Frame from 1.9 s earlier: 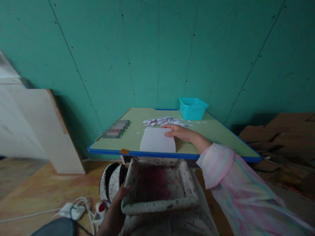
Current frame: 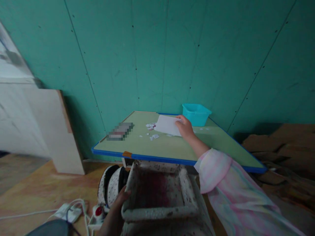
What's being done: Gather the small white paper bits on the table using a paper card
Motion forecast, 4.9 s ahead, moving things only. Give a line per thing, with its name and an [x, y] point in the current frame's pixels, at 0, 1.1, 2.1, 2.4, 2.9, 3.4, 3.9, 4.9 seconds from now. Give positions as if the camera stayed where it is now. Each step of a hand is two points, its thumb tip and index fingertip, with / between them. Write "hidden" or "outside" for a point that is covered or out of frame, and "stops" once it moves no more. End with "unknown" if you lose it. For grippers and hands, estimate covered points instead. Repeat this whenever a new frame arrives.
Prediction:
white paper card: [168, 125] [171, 127] [163, 128] [164, 129] [169, 128] [170, 126] [169, 127] [163, 137]
right hand: [176, 122]/[174, 120] [178, 123]/[176, 120] [170, 126]/[167, 122] [171, 126]/[168, 123] [176, 124]/[173, 121] [177, 123]/[174, 120] [177, 123]/[174, 120] [171, 131]/[169, 128]

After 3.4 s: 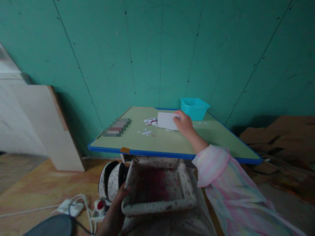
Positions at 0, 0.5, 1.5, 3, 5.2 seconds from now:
white paper card: [168, 121] [167, 121] [161, 133] [160, 141] [146, 131]
right hand: [175, 118]/[172, 115] [175, 118]/[172, 115] [169, 126]/[167, 123] [166, 134]/[165, 131] [152, 127]/[153, 125]

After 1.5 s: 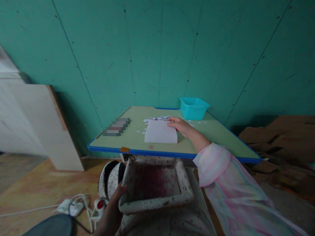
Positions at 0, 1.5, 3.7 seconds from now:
white paper card: [161, 132] [159, 140] [145, 130]
right hand: [168, 125]/[166, 123] [165, 133]/[164, 131] [151, 126]/[152, 124]

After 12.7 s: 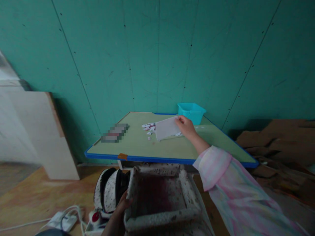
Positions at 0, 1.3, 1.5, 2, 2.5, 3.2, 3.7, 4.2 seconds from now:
white paper card: [167, 128] [161, 128] [162, 127] [163, 126] [157, 136] [155, 144] [155, 132] [161, 123]
speckled rectangular bin: [160, 197] [160, 197] [160, 197] [160, 197] [151, 190] [152, 190] [154, 190] [155, 192]
pile of white paper bits: [151, 128] [151, 128] [147, 129] [157, 134] [159, 125] [159, 125] [159, 129] [159, 131]
left hand: [131, 197]/[135, 185] [131, 196]/[135, 186] [130, 196]/[135, 185] [130, 196]/[135, 185] [125, 193]/[128, 187] [126, 192]/[129, 185] [127, 193]/[131, 186] [128, 191]/[132, 180]
right hand: [176, 120]/[177, 123] [170, 122]/[171, 124] [171, 121]/[173, 124] [171, 121]/[173, 124] [165, 132]/[169, 133] [164, 140]/[165, 139] [167, 128]/[168, 128] [171, 122]/[171, 123]

